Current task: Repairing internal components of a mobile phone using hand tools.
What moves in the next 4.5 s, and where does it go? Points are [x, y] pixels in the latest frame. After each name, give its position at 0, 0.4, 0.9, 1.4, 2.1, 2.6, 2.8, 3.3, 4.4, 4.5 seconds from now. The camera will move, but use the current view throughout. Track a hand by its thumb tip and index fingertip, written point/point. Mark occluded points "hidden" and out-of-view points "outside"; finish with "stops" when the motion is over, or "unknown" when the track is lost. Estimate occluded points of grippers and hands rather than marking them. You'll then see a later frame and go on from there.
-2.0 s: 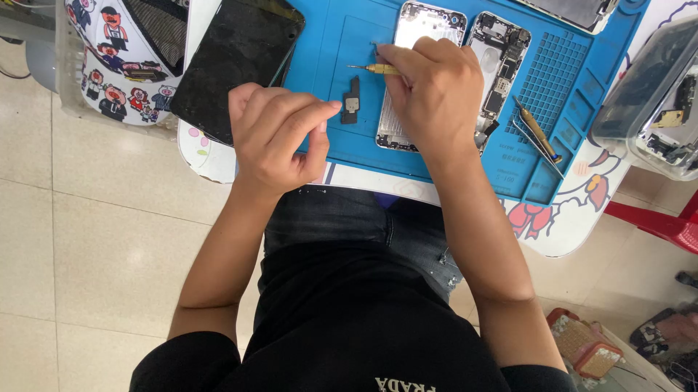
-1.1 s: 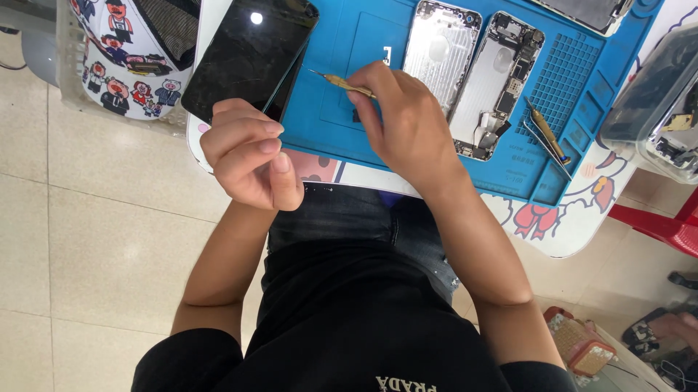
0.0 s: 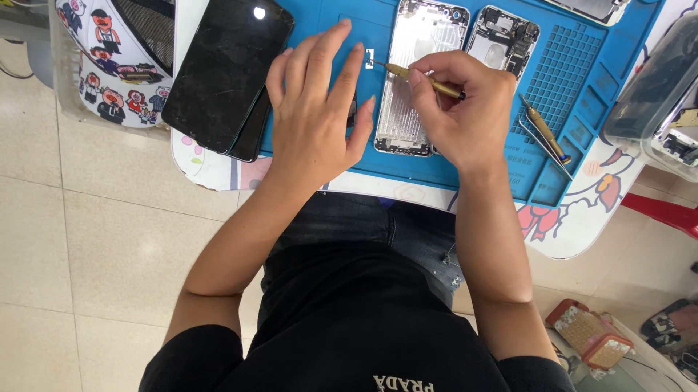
gold precision screwdriver: [423, 81] [419, 84] [423, 83] [424, 86] [441, 72] [543, 138] [515, 172] [549, 184] [519, 178] [520, 180]
left hand: [363, 103]/[352, 57] [381, 109]/[364, 59] [373, 104]/[359, 53] [374, 104]/[368, 59] [374, 106]/[365, 56] [426, 147]/[460, 112] [447, 169]/[471, 122] [452, 174]/[461, 143] stops
right hand: [417, 73]/[420, 70] [410, 77]/[412, 72] [414, 74]/[418, 73] [414, 77]/[417, 75] [435, 65]/[441, 59] [534, 131]/[542, 123] [511, 162]/[515, 161] [551, 181]/[539, 176] [495, 166]/[504, 167] [498, 171]/[506, 169]

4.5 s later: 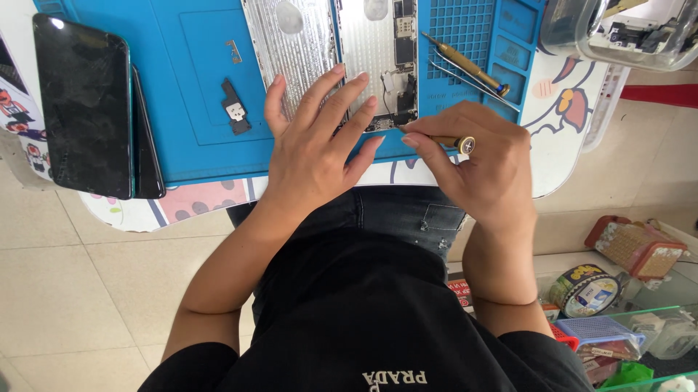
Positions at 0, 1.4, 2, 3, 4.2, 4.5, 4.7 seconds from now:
gold precision screwdriver: [436, 138] [407, 136] hidden [416, 133] [443, 152] [418, 155] [419, 151]
left hand: [378, 139]/[373, 107] [379, 145]/[374, 110] [378, 146]/[374, 108] [377, 143]/[375, 107] [345, 148]/[330, 145] [216, 69]/[207, 64] [203, 64]/[199, 56]
right hand: [409, 135]/[418, 130] [399, 149]/[398, 102] [409, 143]/[415, 98] [413, 137]/[418, 113] [429, 147]/[436, 117] [403, 152]/[413, 125] [406, 145]/[415, 120]

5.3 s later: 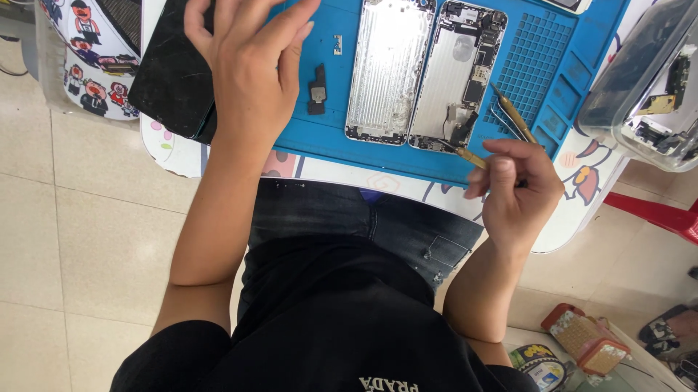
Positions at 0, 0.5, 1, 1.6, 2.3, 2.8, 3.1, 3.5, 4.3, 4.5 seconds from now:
gold precision screwdriver: [480, 163] [504, 153] [485, 156] [475, 172] hidden hidden hidden [465, 154] [495, 174] [496, 175]
left hand: [299, 26]/outside [431, 171]/[441, 141] [434, 163]/[433, 137] [432, 164]/[434, 137] [429, 162]/[431, 141] [429, 162]/[434, 139] [428, 163]/[433, 139] [428, 164]/[435, 139] [432, 169]/[435, 161] [432, 171]/[429, 164]
right hand: [501, 151]/[492, 147] [503, 144]/[500, 143] [483, 147]/[476, 150] [455, 169]/[459, 158] [462, 172]/[466, 111] [462, 154]/[462, 109] [460, 152]/[462, 132] [463, 164]/[466, 135] [479, 176]/[492, 139] [481, 175]/[495, 141]

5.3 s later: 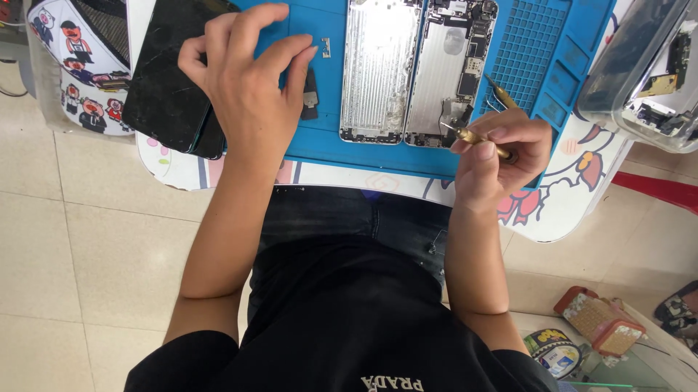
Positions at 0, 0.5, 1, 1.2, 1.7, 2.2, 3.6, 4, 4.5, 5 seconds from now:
gold precision screwdriver: [480, 142] [475, 135] [474, 135] [472, 134] [466, 128] [501, 150] [496, 155] [500, 155] [498, 160] [493, 167]
left hand: [311, 52]/[305, 42] [291, 41]/[296, 14] [282, 75]/[302, 55] [284, 74]/[305, 57] [288, 68]/[307, 43] [426, 160]/[437, 124] [428, 158]/[436, 128] stops
right hand: [489, 143]/[500, 135] [484, 135]/[500, 124] [488, 132]/[499, 127] [483, 131]/[495, 124] [486, 124]/[489, 120] [486, 147]/[498, 139] [489, 142]/[481, 147] [490, 145]/[482, 149] [476, 147]/[482, 150] [473, 165]/[477, 157]

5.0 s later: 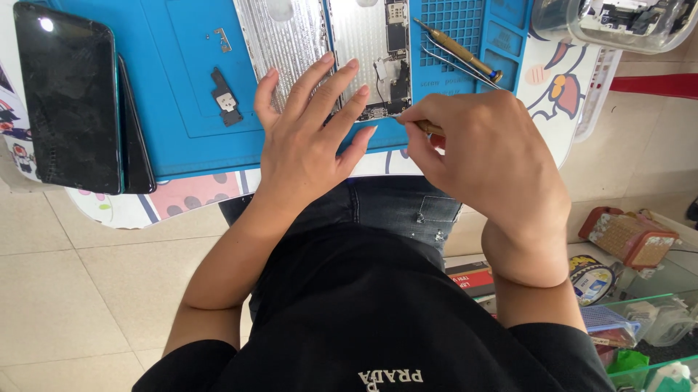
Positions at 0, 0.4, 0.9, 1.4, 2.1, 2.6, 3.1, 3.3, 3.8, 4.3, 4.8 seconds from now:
gold precision screwdriver: [429, 127] [422, 126] [413, 125] [415, 126] [450, 126] [436, 145] [430, 143] [429, 144] [431, 144] [455, 135] [457, 136]
left hand: [371, 131]/[365, 98] [369, 132]/[365, 97] [369, 133]/[364, 98] [368, 134]/[364, 99] [370, 133]/[364, 99] [371, 148]/[375, 126] [371, 163]/[368, 138] [370, 162]/[368, 137] [371, 160]/[370, 137] [367, 162]/[366, 134] [355, 159]/[357, 137]
right hand: [405, 131]/[408, 121] [391, 120]/[389, 89] [399, 141]/[397, 91] [402, 135]/[394, 93] [437, 130]/[431, 115] [424, 145]/[427, 135] [417, 137]/[420, 131] [418, 136]/[422, 132] [422, 137]/[424, 134] [443, 134]/[448, 124] [440, 134]/[448, 124]

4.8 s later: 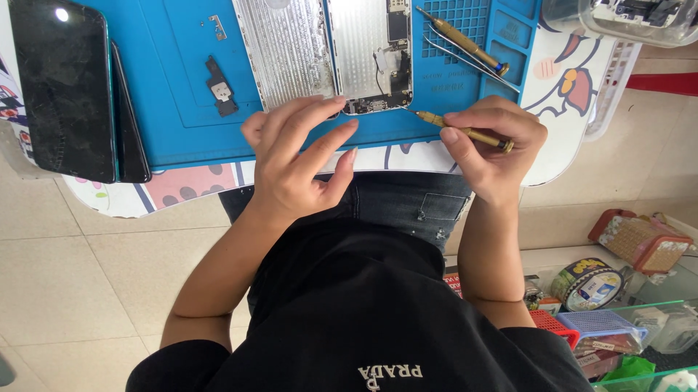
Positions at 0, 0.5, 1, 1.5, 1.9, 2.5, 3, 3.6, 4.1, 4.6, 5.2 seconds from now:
gold precision screwdriver: [462, 131] [439, 114] [430, 108] [435, 108] [425, 116] [409, 121] [396, 114] [380, 106] [387, 111] [385, 112] [391, 115]
left hand: [355, 153]/[357, 130] [353, 144]/[353, 124] [356, 145]/[357, 127] [355, 150]/[357, 131] [357, 139]/[358, 114] [357, 134]/[358, 106] [356, 135]/[355, 111] [354, 133]/[355, 109] [354, 133]/[357, 105] [355, 134]/[358, 108] [359, 188]/[348, 183]
right hand: [445, 128]/[454, 117] [431, 109]/[425, 105] [424, 103]/[419, 100] [426, 105]/[422, 101] [409, 107]/[410, 108] [380, 124]/[391, 113] [358, 120]/[398, 108] [351, 117]/[384, 105] [380, 116]/[370, 93] [385, 112]/[352, 88] [381, 115]/[370, 95]

